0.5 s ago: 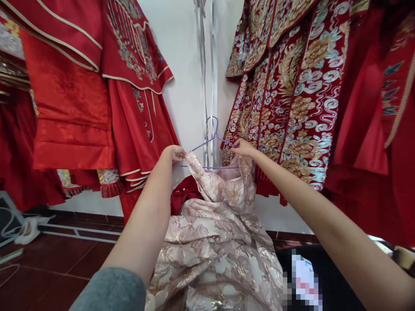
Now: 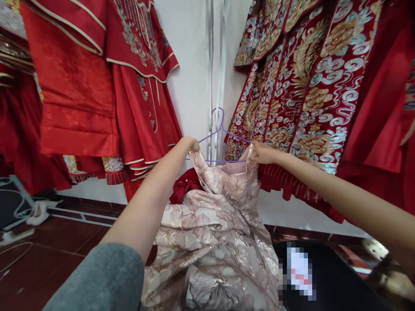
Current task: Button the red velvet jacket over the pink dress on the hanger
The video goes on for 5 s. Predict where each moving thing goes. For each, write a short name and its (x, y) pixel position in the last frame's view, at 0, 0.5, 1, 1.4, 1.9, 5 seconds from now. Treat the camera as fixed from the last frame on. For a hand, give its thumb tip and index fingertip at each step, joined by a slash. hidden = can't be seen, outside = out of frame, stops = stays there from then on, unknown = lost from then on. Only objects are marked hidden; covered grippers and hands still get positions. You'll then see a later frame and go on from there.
pink floral brocade dress: (217, 225) (211, 212) (216, 202) (212, 201) (212, 198) (210, 201)
left hand: (201, 146)/(204, 144) (193, 150)/(195, 151) (192, 154)/(194, 155) (189, 154)/(190, 153) (186, 166)/(183, 160) unknown
right hand: (250, 160)/(250, 143) (246, 153)/(247, 155) (248, 152)/(250, 154) (245, 153)/(248, 155) (257, 148)/(258, 143) unknown

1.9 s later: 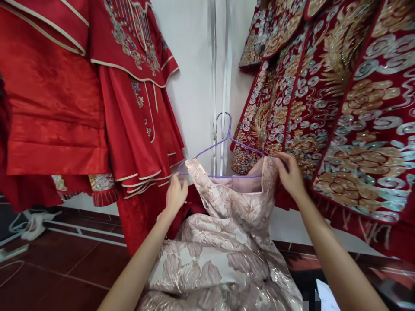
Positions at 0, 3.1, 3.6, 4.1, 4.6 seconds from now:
pink floral brocade dress: (224, 242) (221, 251) stops
red velvet jacket: (192, 204) hidden hidden (186, 201) (213, 182)

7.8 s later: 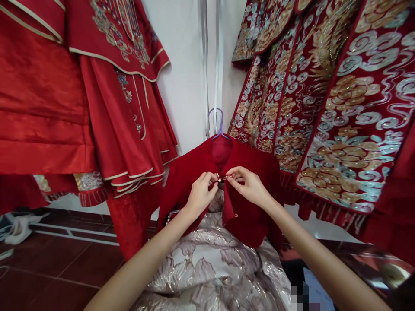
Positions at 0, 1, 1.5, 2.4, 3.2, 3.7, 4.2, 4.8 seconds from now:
left hand: (217, 184)/(218, 182) (218, 182)/(220, 177) (225, 180)/(222, 179) (224, 180)/(224, 180) (218, 186)/(224, 187) (224, 197)/(219, 189) (207, 206)/(207, 205) (200, 200)/(198, 195)
right hand: (229, 178)/(228, 175) (228, 178)/(224, 175) (228, 178)/(228, 173) (229, 193)/(235, 184) (217, 208)/(227, 193) (247, 196)/(249, 193) (217, 209)/(215, 199) (212, 203)/(210, 202)

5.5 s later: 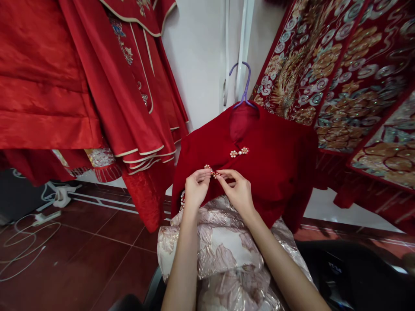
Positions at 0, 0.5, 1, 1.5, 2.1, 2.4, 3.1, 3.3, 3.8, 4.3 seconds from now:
left hand: (210, 178)/(212, 170) (215, 175)/(214, 172) (212, 176)/(214, 173) (212, 173)/(211, 170) (202, 187)/(206, 182) (202, 196)/(207, 192) (211, 193)/(210, 191) (213, 192)/(211, 191) (213, 189)/(212, 189) (212, 194)/(210, 189)
right hand: (221, 176)/(217, 172) (219, 173)/(217, 172) (219, 173)/(217, 172) (224, 172)/(220, 170) (234, 195)/(233, 194) (228, 201)/(231, 198) (214, 189)/(217, 189) stops

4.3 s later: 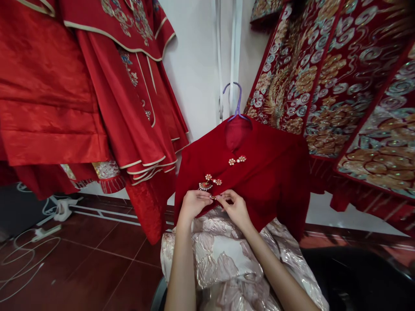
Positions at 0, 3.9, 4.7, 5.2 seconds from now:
right hand: (218, 196)/(219, 196) (364, 257)/(362, 257) (225, 212)/(223, 201) (224, 213)/(223, 204)

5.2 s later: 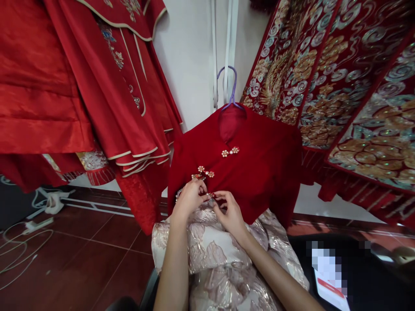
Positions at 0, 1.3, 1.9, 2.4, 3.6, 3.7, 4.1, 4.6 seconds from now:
pink floral brocade dress: (218, 251) (218, 251) (218, 251) (218, 251) (218, 251) (218, 251) (223, 232) (224, 225)
red velvet jacket: (232, 166) (233, 169) (236, 167) (234, 165) (233, 139) (231, 140) (226, 148) (226, 148)
left hand: (209, 197)/(206, 194) (213, 170)/(216, 170) (234, 155)/(233, 154) (232, 150)/(229, 149) (191, 146)/(193, 147) (189, 148)/(189, 146) (185, 152)/(181, 147) (196, 141)/(189, 147)
right hand: (216, 204)/(215, 195) (228, 207)/(234, 210) (234, 206)/(242, 211) (223, 189)/(233, 170) (287, 127)/(292, 129) (288, 125)/(292, 133) (290, 121)/(289, 136) (275, 130)/(285, 131)

